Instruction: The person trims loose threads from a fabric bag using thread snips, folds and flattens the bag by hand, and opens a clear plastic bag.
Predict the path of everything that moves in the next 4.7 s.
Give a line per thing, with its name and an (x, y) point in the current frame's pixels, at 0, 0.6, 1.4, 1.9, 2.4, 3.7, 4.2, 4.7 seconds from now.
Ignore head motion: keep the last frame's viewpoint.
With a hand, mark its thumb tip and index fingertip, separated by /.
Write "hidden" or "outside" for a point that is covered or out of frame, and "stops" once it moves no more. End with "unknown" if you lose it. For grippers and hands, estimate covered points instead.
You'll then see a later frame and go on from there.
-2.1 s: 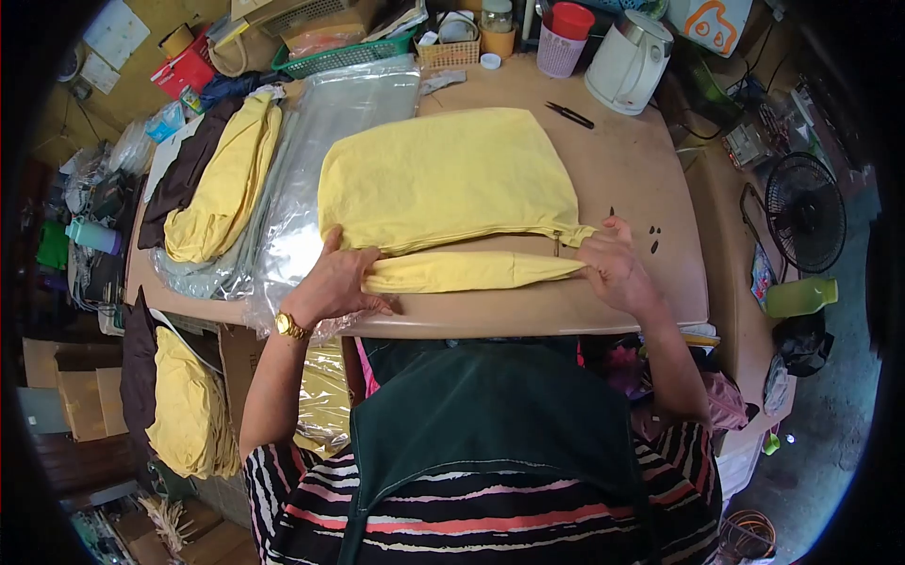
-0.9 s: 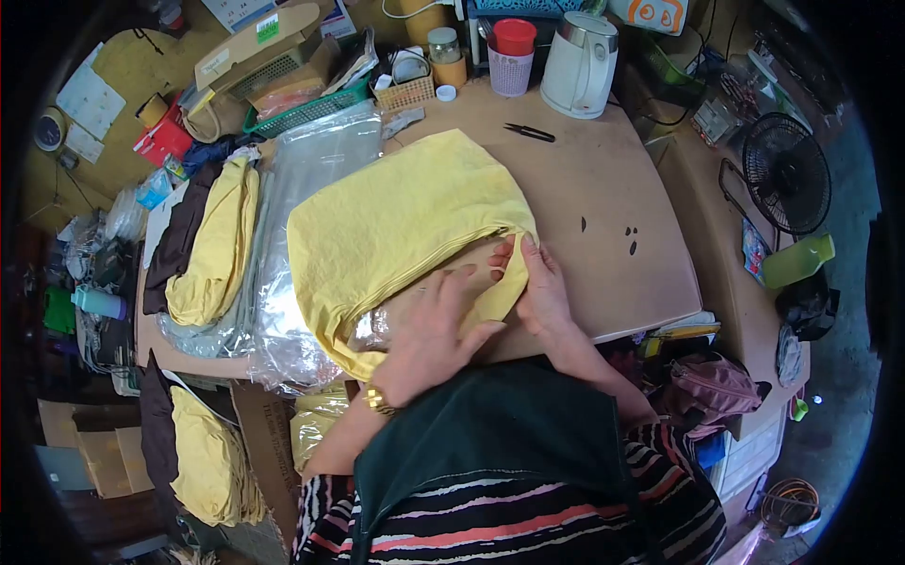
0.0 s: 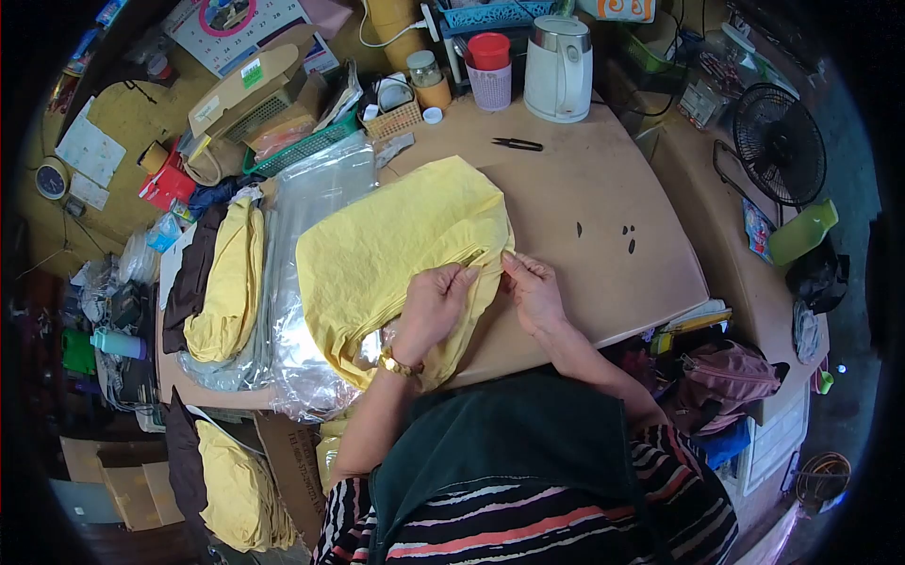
left hand: (474, 273)/(462, 287) (496, 262)/(482, 274) (490, 261)/(477, 276) (491, 242)/(477, 254) (449, 340)/(442, 333) (434, 319)/(421, 332) (430, 279)/(421, 291) (428, 285)/(423, 289)
right hand: (508, 252)/(496, 257) (491, 279)/(491, 289) (515, 267)/(504, 282) (513, 258)/(499, 254) (510, 220)/(506, 220) (496, 193)/(493, 195) (461, 295)/(450, 287) (469, 309)/(473, 304)

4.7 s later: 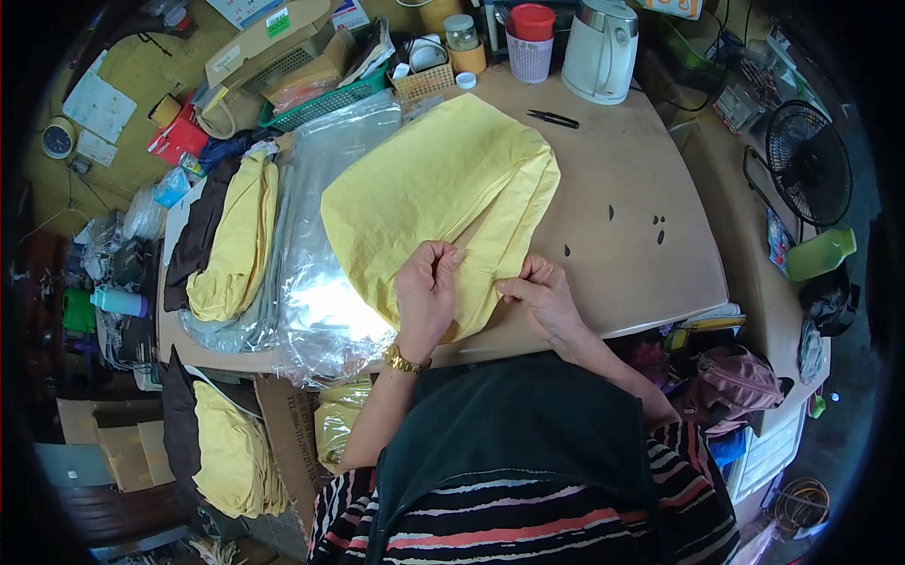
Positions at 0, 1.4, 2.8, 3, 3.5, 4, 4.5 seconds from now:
yellow fabric shoulder bag: (433, 195) (431, 205) (437, 206) (437, 208) (412, 207) (445, 170) (459, 174)
left hand: (458, 253)/(451, 257) (485, 248)/(475, 270) (484, 256)/(477, 261) (476, 257)/(468, 262) (434, 317)/(428, 281) (405, 245)/(437, 229) (445, 262)/(463, 256)
right hand: (498, 282)/(502, 278) (513, 282)/(502, 277) (526, 268)/(522, 249) (518, 321)/(511, 306) (507, 239)/(532, 232) (494, 260)/(525, 262) (443, 239)/(464, 230)

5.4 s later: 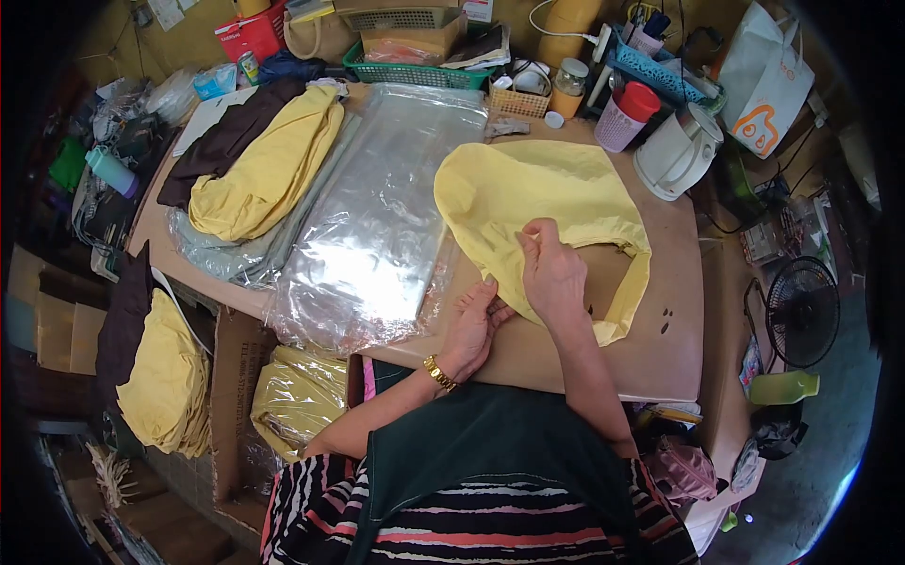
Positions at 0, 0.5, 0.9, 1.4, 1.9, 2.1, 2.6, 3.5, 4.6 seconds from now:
yellow fabric shoulder bag: (539, 205) (542, 207) (539, 205) (537, 204) (525, 210) (525, 207) (524, 209) (533, 214) (506, 211)
left hand: (490, 275)/(510, 280) (491, 276)/(509, 284) (494, 277)/(512, 282) (494, 267)/(509, 259) (508, 275)/(514, 264) (499, 274)/(503, 264) (513, 281)/(513, 273) (451, 247)/(466, 241) (541, 299)/(540, 276)
right hand: (520, 244)/(530, 246) (533, 240)/(541, 245) (522, 245)/(538, 242) (529, 276)/(535, 270) (563, 300)/(566, 302) (561, 297)/(565, 301) (540, 302)/(545, 308) (539, 299)/(563, 299) (564, 288)/(567, 278)

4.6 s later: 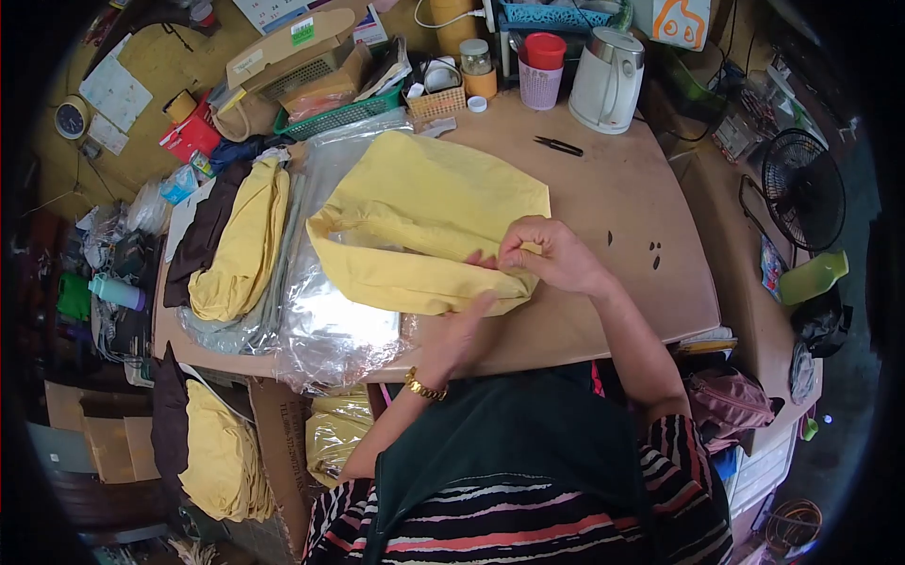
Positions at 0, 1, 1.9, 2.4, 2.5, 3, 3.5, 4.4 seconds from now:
yellow fabric shoulder bag: (436, 212) (434, 210) (442, 202) (486, 236) (489, 235) (494, 248) (486, 259) (491, 270)
left hand: (480, 283)/(480, 261) (473, 271)/(482, 293) (429, 273)/(436, 257) (437, 320)/(440, 324) (454, 328)/(441, 328) (387, 222)/(380, 211) (387, 226)/(382, 235) (428, 290)/(422, 302)
right hand: (507, 264)/(507, 253) (506, 241)/(513, 245) (475, 259)/(492, 254) (523, 299)/(532, 295) (545, 335)/(553, 327) (566, 170)/(570, 163) (547, 185)/(556, 187) (458, 291)/(451, 271)

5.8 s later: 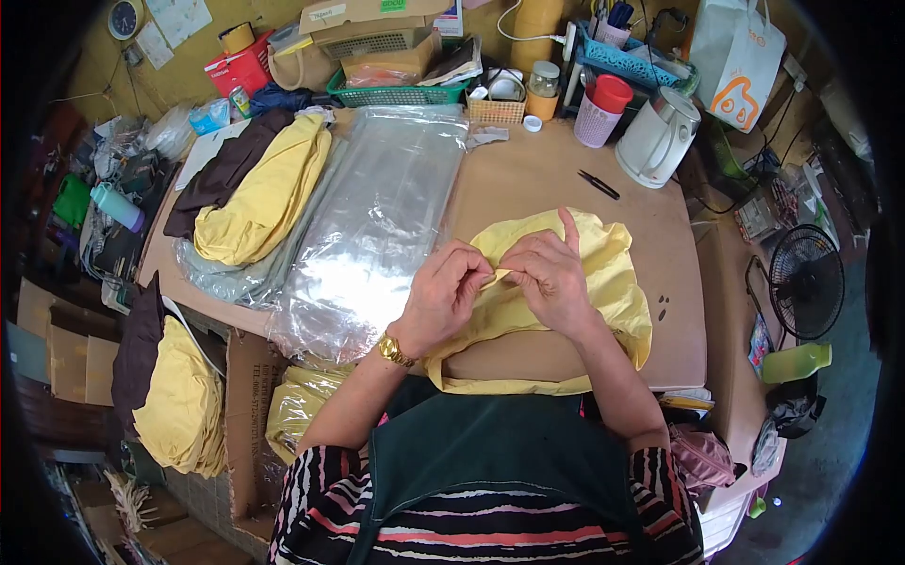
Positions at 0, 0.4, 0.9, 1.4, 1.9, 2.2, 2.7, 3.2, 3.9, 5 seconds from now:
yellow fabric shoulder bag: (544, 287) (549, 287) (525, 275) (522, 275) (564, 175) (526, 259) (508, 257) (510, 260) (522, 274) (538, 267)
left hand: (483, 272)/(483, 269) (465, 247)/(469, 250) (428, 220)/(423, 215) (420, 204)/(413, 218) (411, 247)/(408, 244) (409, 301)/(401, 285) (418, 281)/(418, 269) (426, 258)/(420, 266) (470, 305)/(459, 302) (470, 337)/(459, 339)
right hand: (511, 271)/(510, 269) (506, 269)/(510, 267) (592, 225)/(595, 221) (594, 227)/(601, 233) (676, 281)/(686, 278) (629, 322)/(638, 315) (614, 317)/(622, 303) (636, 283)/(632, 283) (511, 283)/(514, 267) (489, 238)/(497, 248)

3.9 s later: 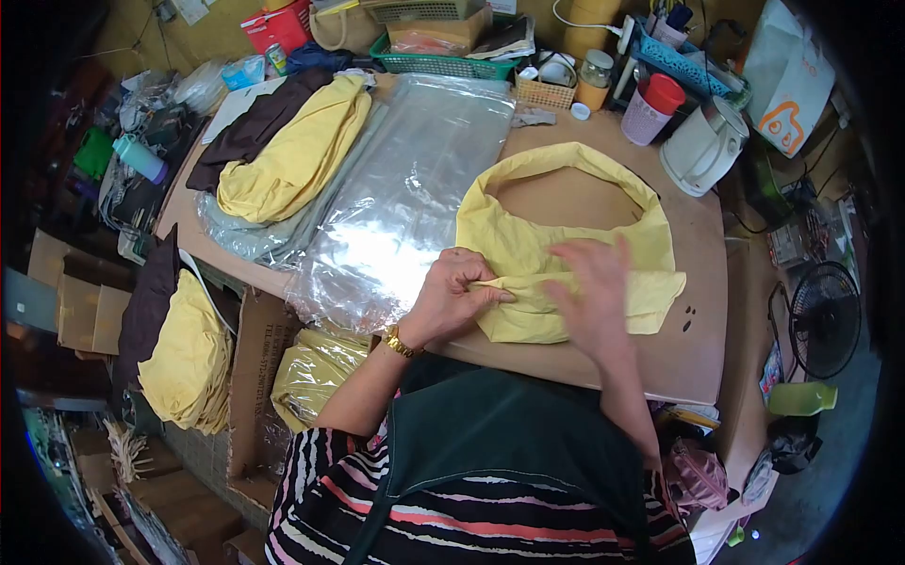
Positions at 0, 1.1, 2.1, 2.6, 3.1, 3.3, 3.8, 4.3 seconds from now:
yellow fabric shoulder bag: (563, 266) (580, 260) (565, 272) (585, 274) (619, 280) (620, 285) (588, 280) (564, 257)
left hand: (505, 290)/(493, 285) (499, 323)/(487, 323) (456, 240)/(450, 253) (648, 294)/(651, 262) (673, 287)/(664, 281) (661, 283)/(653, 278) (484, 298)/(495, 276) (458, 279)/(463, 279)
right hand: (551, 273)/(557, 257) (533, 223)/(540, 234) (654, 281)/(653, 282) (680, 302)/(679, 301) (646, 329)/(657, 325) (645, 354)/(655, 346) (661, 327)/(670, 320) (647, 319)/(642, 317)

